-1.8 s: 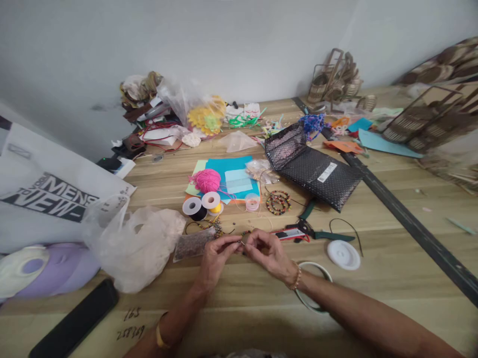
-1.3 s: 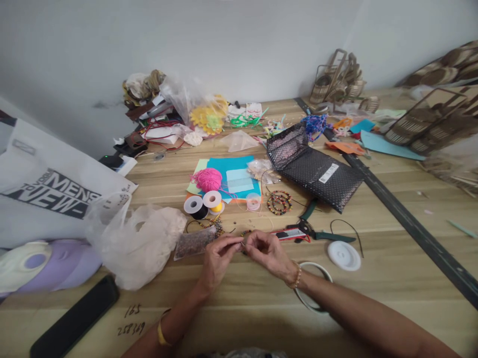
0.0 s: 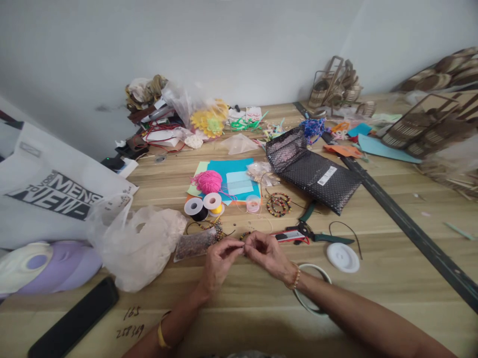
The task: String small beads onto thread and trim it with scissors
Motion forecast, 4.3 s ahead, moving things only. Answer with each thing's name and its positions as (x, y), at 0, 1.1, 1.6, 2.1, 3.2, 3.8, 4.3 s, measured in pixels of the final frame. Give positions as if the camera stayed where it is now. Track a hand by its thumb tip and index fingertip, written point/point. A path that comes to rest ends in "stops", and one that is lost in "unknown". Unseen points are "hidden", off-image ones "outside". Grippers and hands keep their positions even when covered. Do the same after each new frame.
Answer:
left hand: (243, 250)/(245, 248) (243, 248)/(243, 250) (240, 247)/(239, 252) (242, 250)/(242, 255) (223, 236)/(226, 236) (219, 243)/(221, 247) (222, 240)/(224, 242)
right hand: (243, 248)/(248, 252) (243, 247)/(244, 249) (243, 246)/(244, 253) (243, 254)/(242, 253) (254, 243)/(254, 247) (250, 245)/(251, 250) (250, 241)/(251, 245)

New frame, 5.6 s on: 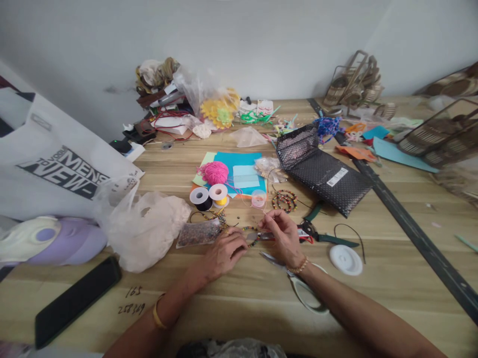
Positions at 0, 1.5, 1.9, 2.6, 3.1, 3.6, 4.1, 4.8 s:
left hand: (246, 249)/(249, 252) (244, 244)/(245, 245) (244, 245)/(246, 249) (232, 231)/(236, 232) (224, 235)/(225, 240) (234, 234)/(236, 238) (249, 229)/(246, 230) (251, 230)/(249, 229)
right hand: (267, 217)/(268, 221) (261, 222)/(263, 227) (260, 223)/(263, 228) (260, 223)/(262, 230) (260, 224)/(262, 229) (260, 223)/(262, 228) (256, 235)/(258, 240) (255, 234)/(257, 240)

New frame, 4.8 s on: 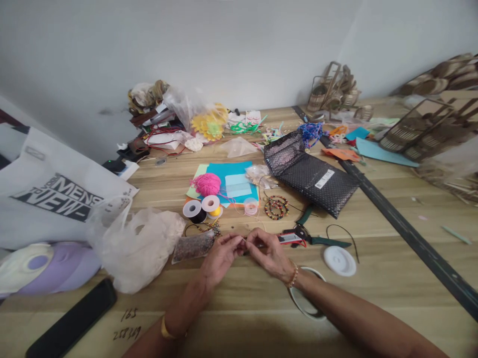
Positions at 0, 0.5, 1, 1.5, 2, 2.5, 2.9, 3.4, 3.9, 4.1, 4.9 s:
left hand: (243, 240)/(241, 239) (243, 239)/(241, 239) (243, 240)/(242, 239) (245, 243)/(244, 241) (243, 244)/(241, 245) (242, 243)/(240, 248) (237, 239)/(235, 246) (239, 241)/(240, 246) (240, 242)/(239, 248) (228, 240)/(230, 234) (193, 253)/(197, 237)

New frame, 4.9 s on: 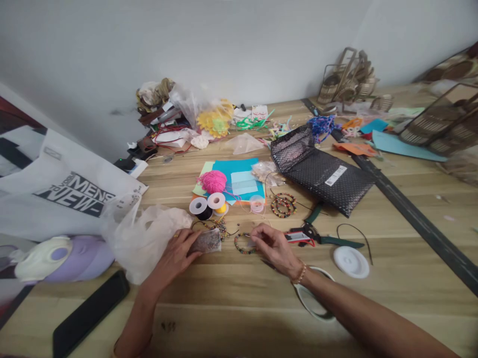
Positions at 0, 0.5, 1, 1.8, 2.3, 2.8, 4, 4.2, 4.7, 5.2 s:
small clear bag of beads: (205, 242) (206, 240) (208, 238) (207, 237) (207, 235) (202, 239) (174, 251) stops
left hand: (199, 249)/(203, 233) (200, 245)/(205, 234) (201, 239)/(208, 235) (212, 244)/(213, 230) (213, 241)/(212, 237) (209, 241)/(213, 235) (232, 222)/(242, 219) (232, 221)/(236, 225) (224, 219)/(232, 222) (220, 224)/(225, 229)

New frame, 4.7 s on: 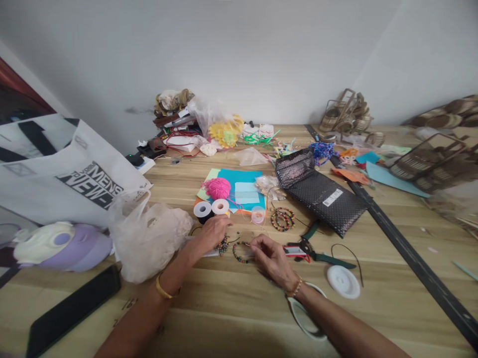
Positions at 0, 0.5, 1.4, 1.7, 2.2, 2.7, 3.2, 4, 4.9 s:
left hand: (226, 225)/(232, 229) (221, 230)/(224, 235) (242, 242)/(241, 244) (243, 246)/(242, 247) (245, 248)/(244, 251) (244, 249)/(245, 251) stops

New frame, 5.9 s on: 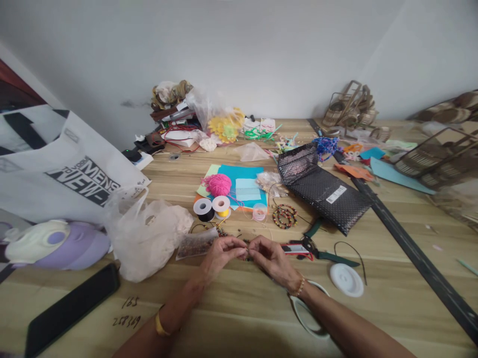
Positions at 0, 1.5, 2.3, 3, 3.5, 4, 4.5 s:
left hand: (247, 251)/(246, 250) (246, 252)/(244, 251) (247, 253)/(245, 252) (248, 250)/(247, 256) (246, 247)/(245, 252) (246, 250)/(245, 254) (241, 242)/(241, 247)

